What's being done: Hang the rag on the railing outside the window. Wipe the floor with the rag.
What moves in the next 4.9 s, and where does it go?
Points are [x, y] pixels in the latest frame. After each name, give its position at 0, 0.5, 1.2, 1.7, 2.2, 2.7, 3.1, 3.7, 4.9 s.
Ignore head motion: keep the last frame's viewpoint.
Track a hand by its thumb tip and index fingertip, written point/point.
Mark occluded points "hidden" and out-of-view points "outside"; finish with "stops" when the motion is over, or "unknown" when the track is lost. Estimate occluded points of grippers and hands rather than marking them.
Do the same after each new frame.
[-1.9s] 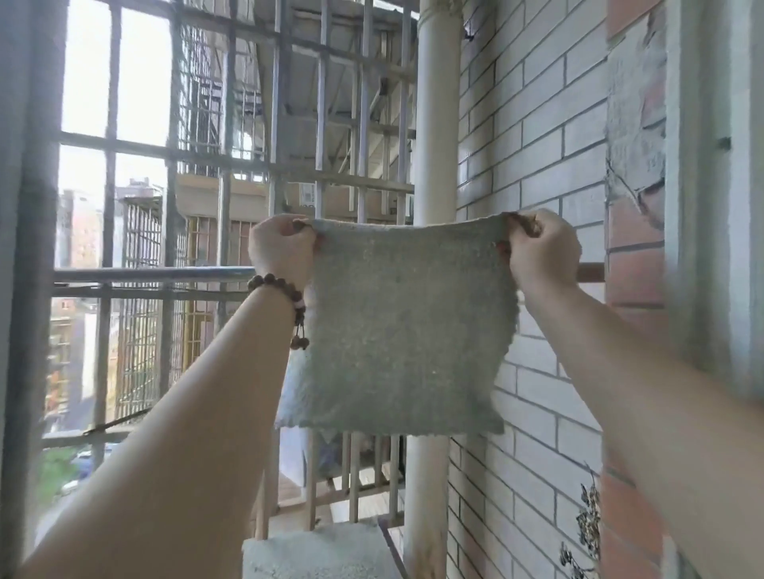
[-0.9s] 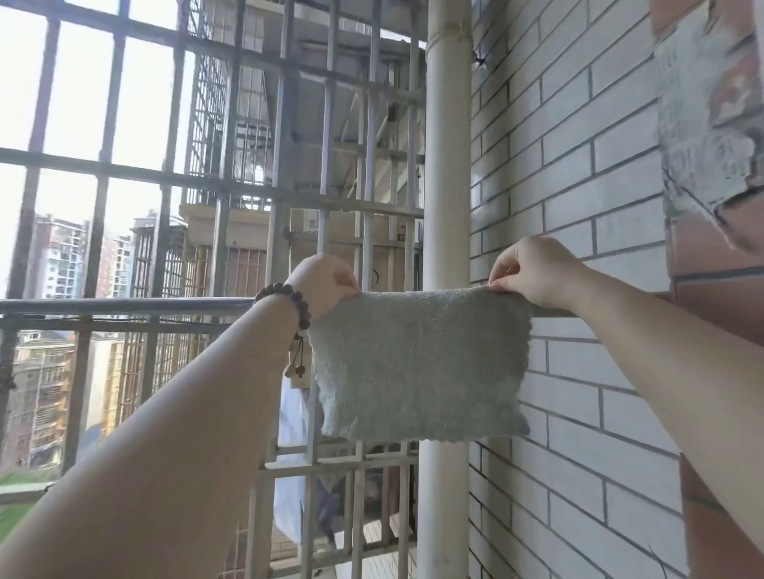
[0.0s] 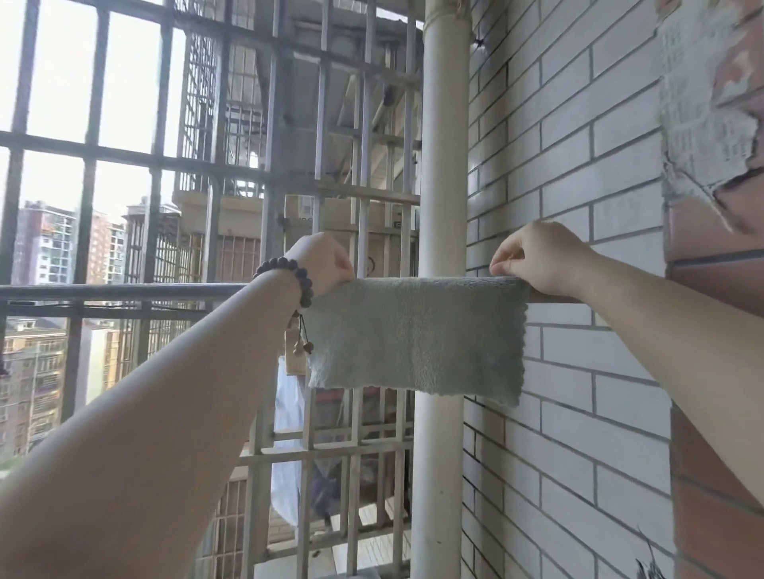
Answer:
left hand: [351, 268]/[349, 272] [292, 252]/[294, 261] [319, 355]/[321, 368] [317, 365]/[296, 352] [314, 478]/[284, 417] outside outside unknown
right hand: [491, 266]/[493, 272] [522, 249]/[525, 274] [500, 354]/[503, 379] [498, 375]/[520, 356] [499, 471]/[513, 433] outside outside unknown

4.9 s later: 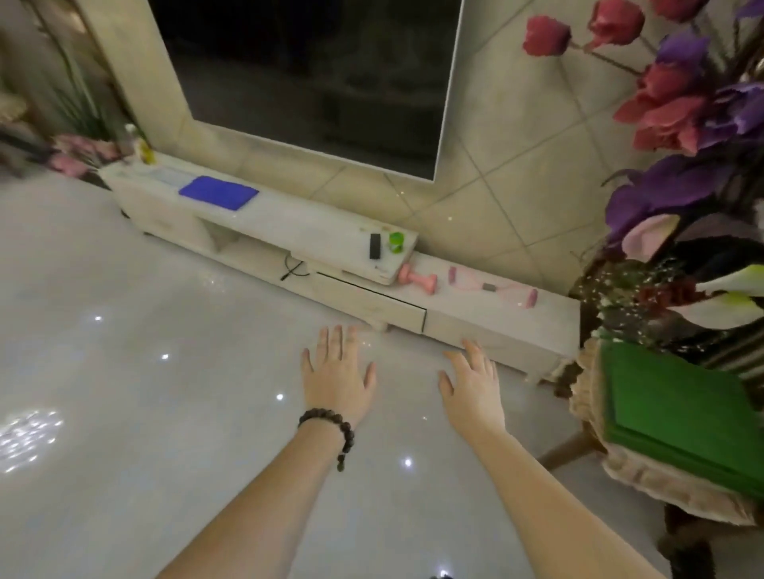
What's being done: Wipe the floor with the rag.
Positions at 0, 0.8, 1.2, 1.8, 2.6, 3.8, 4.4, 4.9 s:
left hand: [370, 356]/[349, 317] [236, 235]/[207, 223] [178, 213]/[150, 205] [111, 158]/[93, 149] [147, 141]/[145, 135] [205, 201]/[209, 194] [175, 186]/[174, 179] [172, 192]/[170, 186]
right hand: [444, 368]/[449, 346] [299, 236]/[294, 228] [236, 213]/[233, 208] [161, 160]/[163, 158] [183, 155]/[189, 155] [244, 205]/[251, 202] [188, 187]/[199, 182] [191, 199]/[207, 190]

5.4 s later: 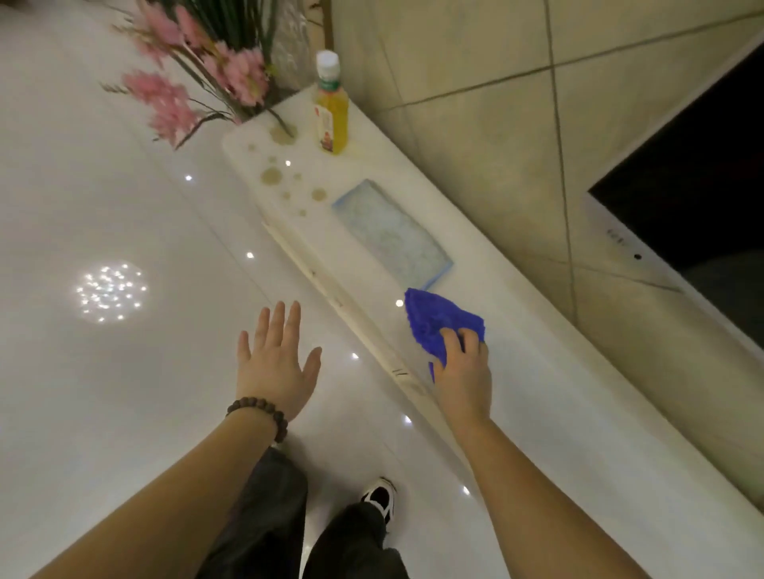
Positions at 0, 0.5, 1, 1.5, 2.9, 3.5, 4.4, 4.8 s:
bright blue rag: [444, 327] [210, 280] outside outside [52, 220] outside outside [26, 220]
left hand: [318, 340]/[292, 298] outside outside outside outside outside stops
right hand: [435, 365]/[443, 334] [196, 338]/[180, 297] outside outside [22, 234]/[20, 218] outside outside outside

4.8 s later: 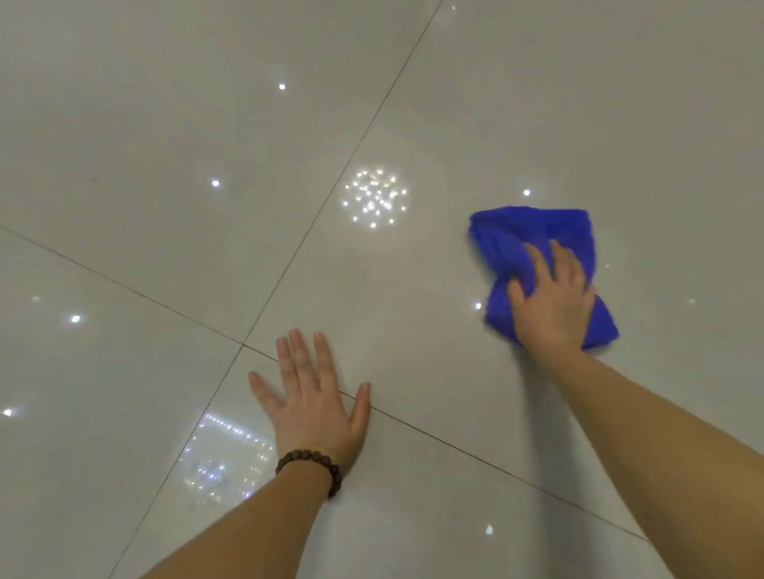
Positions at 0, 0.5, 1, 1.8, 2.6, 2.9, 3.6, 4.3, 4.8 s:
bright blue rag: [541, 276] [503, 348] [425, 379] outside outside [563, 457] outside outside outside
left hand: [358, 382]/[315, 339] [360, 383]/[313, 337] [359, 387]/[316, 338] [484, 564]/[434, 495] [491, 568]/[439, 499] [482, 559]/[432, 493] [481, 558]/[434, 493] outside/[446, 505] outside
right hand: [514, 283]/[531, 251] [475, 370]/[483, 327] [403, 413]/[405, 361] outside/[750, 575] outside [529, 477]/[548, 431] outside/[678, 569] outside outside

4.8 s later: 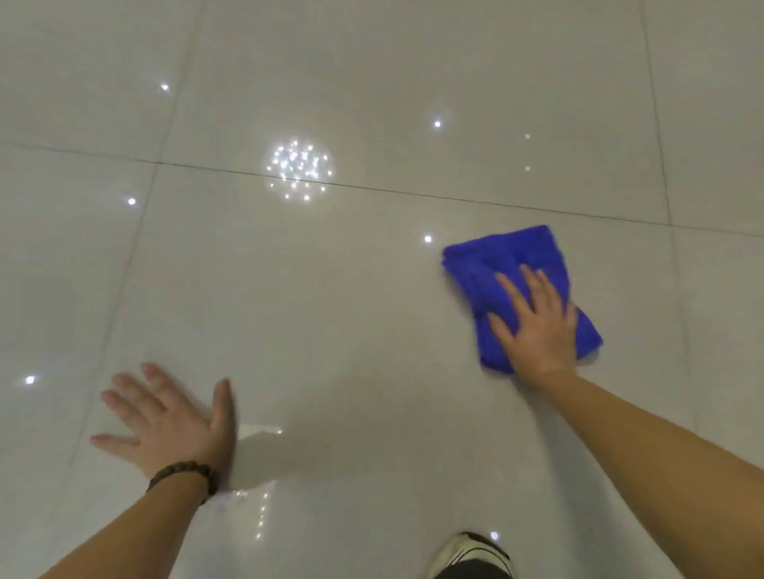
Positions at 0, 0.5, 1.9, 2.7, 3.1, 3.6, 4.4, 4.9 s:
bright blue rag: [521, 297] [318, 337] [98, 305] [359, 288] [562, 351] [643, 372] [681, 432] [683, 485]
left hand: [221, 382]/[148, 375] [212, 388]/[140, 374] [216, 390]/[154, 376] [213, 385]/[138, 370] [226, 394]/[153, 365] [475, 487]/[413, 443] [483, 487]/[419, 444] [486, 490]/[419, 443]
right hand: [490, 314]/[504, 276] [307, 370]/[299, 321] [99, 337]/[74, 303] [327, 299]/[347, 267] [534, 356]/[561, 325] [614, 379]/[633, 345] [642, 419]/[681, 405] [642, 478]/[681, 452]

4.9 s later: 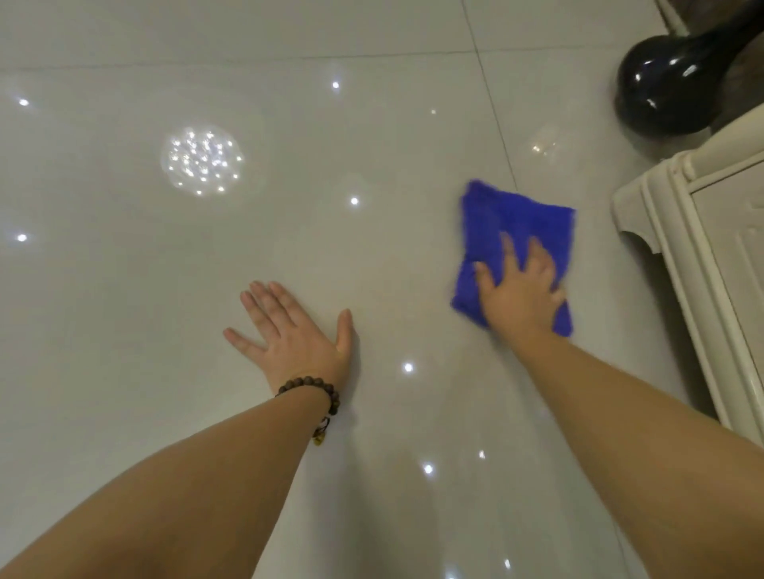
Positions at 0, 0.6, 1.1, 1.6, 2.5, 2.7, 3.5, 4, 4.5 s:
bright blue rag: [514, 258] [385, 319] [502, 345] [347, 444] [476, 515] [312, 559] [92, 328] outside [66, 267]
left hand: [341, 310]/[269, 287] [335, 317]/[269, 288] [328, 336]/[282, 298] [333, 523]/[273, 478] outside/[156, 564] outside outside outside outside
right hand: [481, 264]/[510, 234] [371, 348]/[382, 306] [469, 357]/[493, 320] [340, 501]/[329, 445] [429, 526]/[457, 480] outside/[292, 552] [45, 347]/[57, 303] outside [18, 285]/[51, 242]

